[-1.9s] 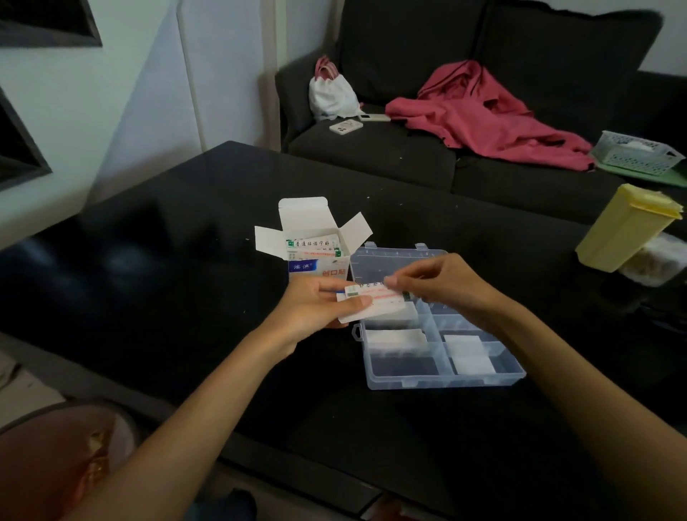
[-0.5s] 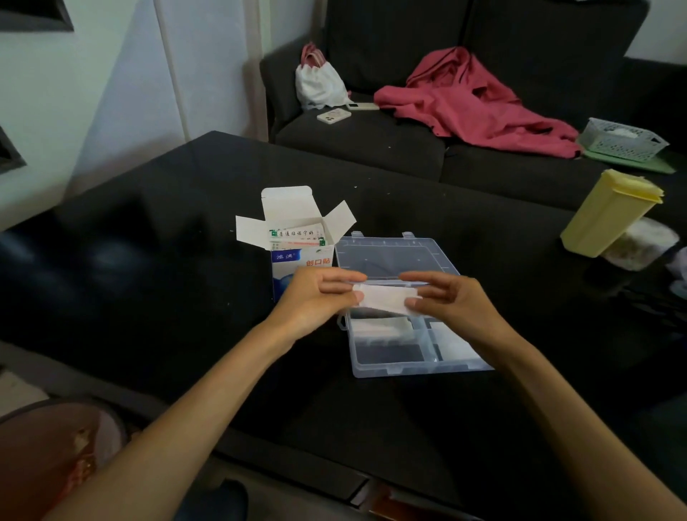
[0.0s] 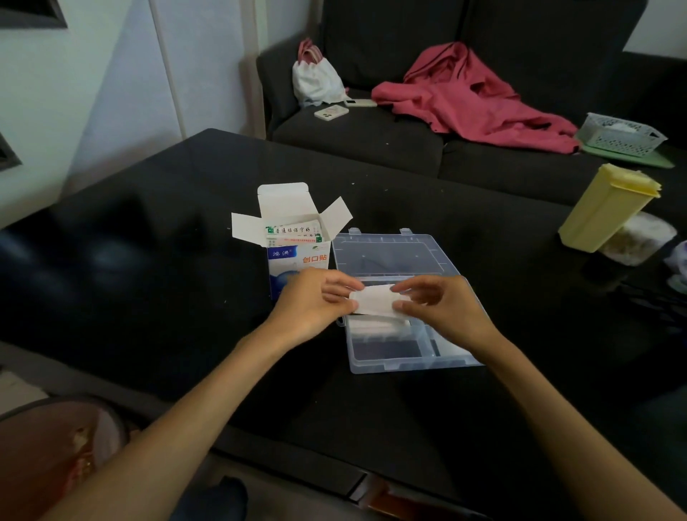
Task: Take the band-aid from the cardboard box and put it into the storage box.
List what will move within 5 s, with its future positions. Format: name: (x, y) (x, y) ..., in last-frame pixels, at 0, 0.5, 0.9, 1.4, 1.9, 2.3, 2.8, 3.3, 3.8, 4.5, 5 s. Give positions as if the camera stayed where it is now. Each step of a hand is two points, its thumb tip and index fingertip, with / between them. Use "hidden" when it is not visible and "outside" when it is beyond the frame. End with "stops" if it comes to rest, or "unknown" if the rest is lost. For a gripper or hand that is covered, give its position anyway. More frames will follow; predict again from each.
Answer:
wrapped band-aid: hidden hidden hidden hidden hidden hidden hidden hidden hidden (294, 238) (299, 188)
left hand: (360, 302)/(366, 283) (361, 301)/(368, 295) (361, 292)/(364, 287) (360, 285)/(360, 279) (358, 280)/(352, 274) (354, 280)/(352, 278) (354, 285)/(350, 281) (333, 251)/(332, 243) (266, 240)/(260, 224) (269, 240)/(261, 224) (267, 225)/(261, 217)
right hand: (394, 301)/(390, 287) (393, 308)/(386, 301) (398, 285)/(405, 297) (384, 277)/(401, 282) (387, 283)/(396, 277) (390, 281)/(403, 275) (393, 288)/(400, 274) (379, 217)/(378, 219) (293, 240)/(296, 224) (300, 241)/(305, 230) (303, 197)/(303, 197)

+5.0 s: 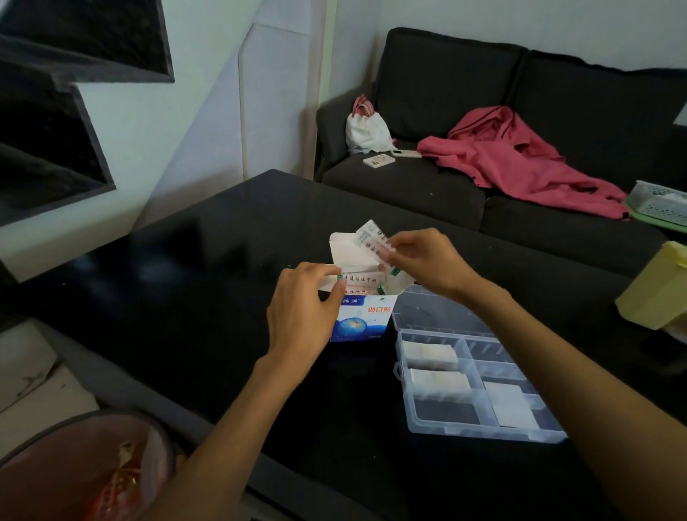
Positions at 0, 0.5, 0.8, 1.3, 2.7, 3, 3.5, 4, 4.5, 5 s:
wrapped band-aid: (378, 244) (445, 356) (450, 406) (442, 420) (442, 420) (442, 420) (442, 420) (442, 420) (442, 420) hidden
bunch of wrapped band-aids: hidden hidden hidden hidden (356, 282) (363, 270) (412, 255) (452, 372) (489, 370) (492, 369)
wrapped band-aid: hidden hidden hidden hidden hidden hidden hidden hidden (454, 406) (453, 420)
left hand: (344, 275)/(337, 266) (432, 349)/(437, 330) (437, 397)/(440, 386) (451, 437)/(432, 391) (341, 293)/(334, 267) (342, 293)/(335, 267) (373, 273)/(365, 271) (432, 364)/(432, 345) (436, 384)/(443, 380) (440, 400)/(424, 394)
right hand: (379, 252)/(376, 250) (446, 366)/(435, 340) (464, 398)/(453, 389) (451, 400)/(437, 393) (357, 283)/(359, 270) (361, 266)/(359, 258) (418, 257)/(407, 259) (443, 371)/(437, 358) (479, 369)/(476, 354) (482, 366)/(487, 361)

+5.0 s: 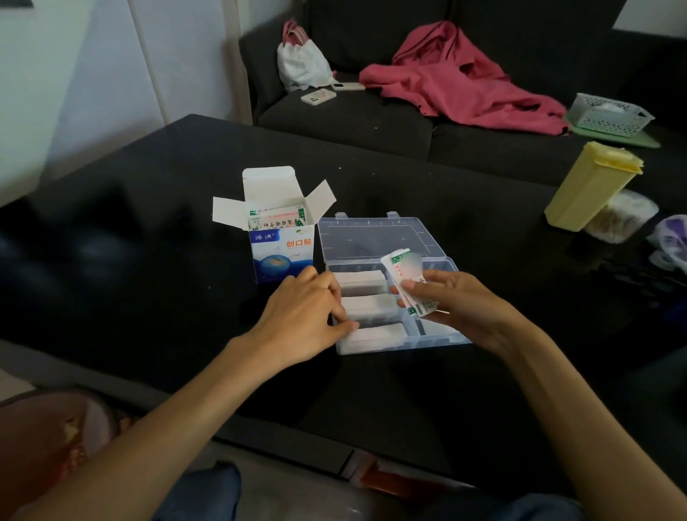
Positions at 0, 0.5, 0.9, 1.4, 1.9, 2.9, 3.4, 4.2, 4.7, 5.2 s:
bunch of wrapped band-aids: (409, 283) (371, 288) (329, 272) (331, 273) (370, 283) (368, 288) (426, 264) (421, 266) (398, 308) (364, 335)
wrapped band-aid: hidden (380, 287) (368, 311) (367, 333) (369, 336) (369, 336) (369, 336) hidden hidden hidden
wrapped band-aid: hidden hidden hidden hidden (353, 290) (353, 297) (371, 298) (373, 333) (367, 334) hidden
left hand: (363, 321)/(351, 318) (364, 273)/(373, 273) (320, 258)/(327, 255) (325, 261)/(331, 257) (357, 274)/(362, 272) (359, 282)/(363, 274) (380, 294)/(377, 300) (379, 330)/(385, 322) (358, 307)/(352, 301) (360, 349)/(362, 308)
right hand: (399, 282)/(404, 276) (371, 291)/(367, 295) (391, 308)/(379, 302) (394, 310)/(366, 316) (379, 276)/(376, 274) (376, 277)/(372, 275) (427, 257)/(424, 256) (422, 261)/(419, 258) (399, 296)/(390, 289) (360, 321)/(351, 314)

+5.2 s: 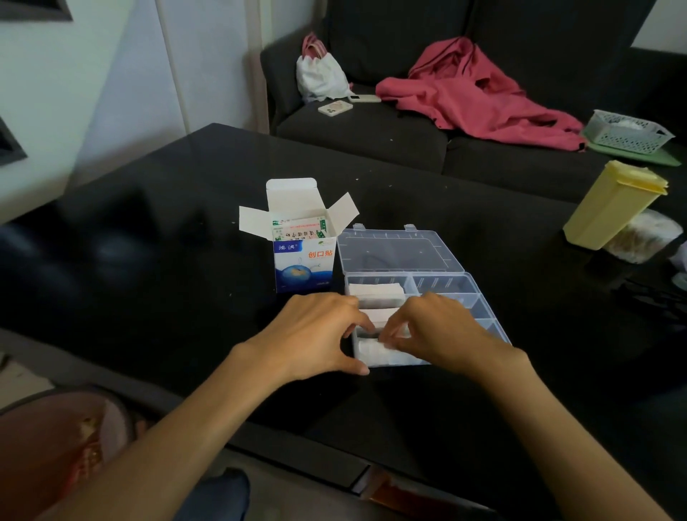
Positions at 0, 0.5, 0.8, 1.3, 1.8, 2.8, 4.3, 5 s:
small stack of wrapped band-aids: hidden hidden hidden hidden (292, 244) (364, 280) (387, 318) (389, 336)
left hand: (379, 364)/(381, 321) (376, 347)/(375, 318) (385, 344)/(373, 310) (285, 246)/(286, 223) (279, 246)/(274, 223) (353, 284)/(357, 265) (375, 317)/(386, 300) (379, 325)/(373, 312)
right hand: (379, 334)/(369, 326) (405, 331)/(402, 326) (405, 310)/(400, 313) (309, 201)/(301, 202) (300, 237)/(304, 228) (375, 292)/(376, 269) (414, 307)/(409, 284) (404, 322)/(400, 313)

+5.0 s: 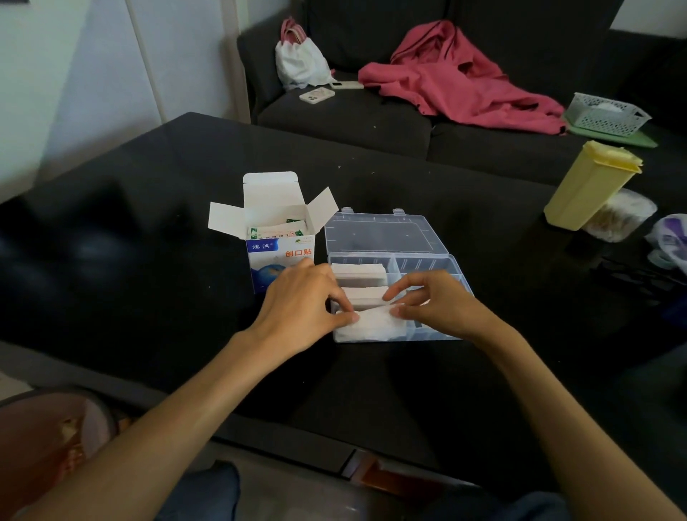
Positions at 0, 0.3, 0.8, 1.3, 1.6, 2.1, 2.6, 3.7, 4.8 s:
bunch of wrapped band-aids: hidden hidden hidden hidden hidden hidden hidden (381, 228) (375, 275)
left hand: (361, 310)/(355, 299) (353, 305)/(354, 304) (359, 301)/(361, 296) (357, 307)/(354, 305) (359, 308)/(356, 308) (246, 225)/(241, 207) (255, 238)/(249, 221) (290, 207)/(300, 215) (363, 279)/(364, 255)
right hand: (387, 307)/(382, 298) (385, 311)/(381, 307) (385, 309)/(385, 304) (379, 314)/(395, 307) (395, 290)/(394, 290) (289, 197)/(278, 189) (279, 242)/(277, 231) (393, 234)/(392, 222) (387, 268)/(387, 270)

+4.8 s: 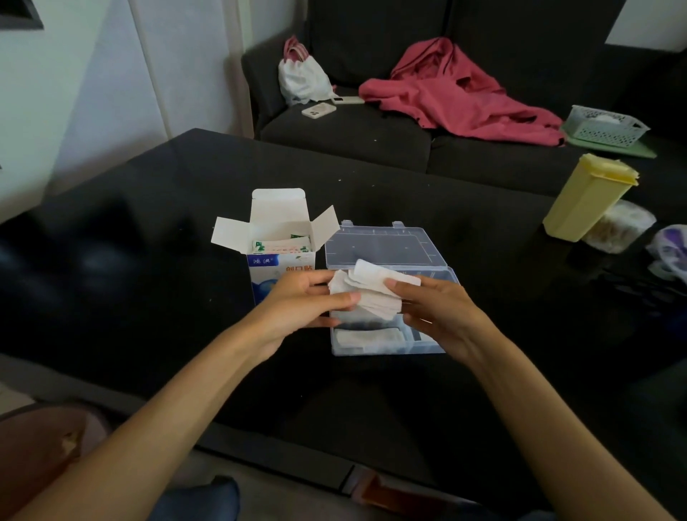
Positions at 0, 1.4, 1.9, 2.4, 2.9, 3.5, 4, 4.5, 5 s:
bunch of wrapped band-aids: (372, 289) (386, 300) (380, 303) (370, 320) (372, 319) (377, 303) (368, 335) (363, 336) (368, 339)
left hand: (361, 293)/(362, 269) (363, 289)/(364, 264) (351, 292)/(352, 277) (346, 311)/(353, 302) (351, 297)/(358, 288) (353, 291)/(359, 280) (354, 321)/(354, 315) (353, 340)/(352, 311) (284, 235)/(278, 226)
right hand: (385, 281)/(385, 283) (397, 296)/(401, 280) (388, 297)/(390, 282) (382, 315)/(373, 304) (379, 310)/(385, 302) (387, 296)/(379, 292) (379, 313)/(379, 304) (379, 321)/(389, 305) (368, 259)/(371, 259)

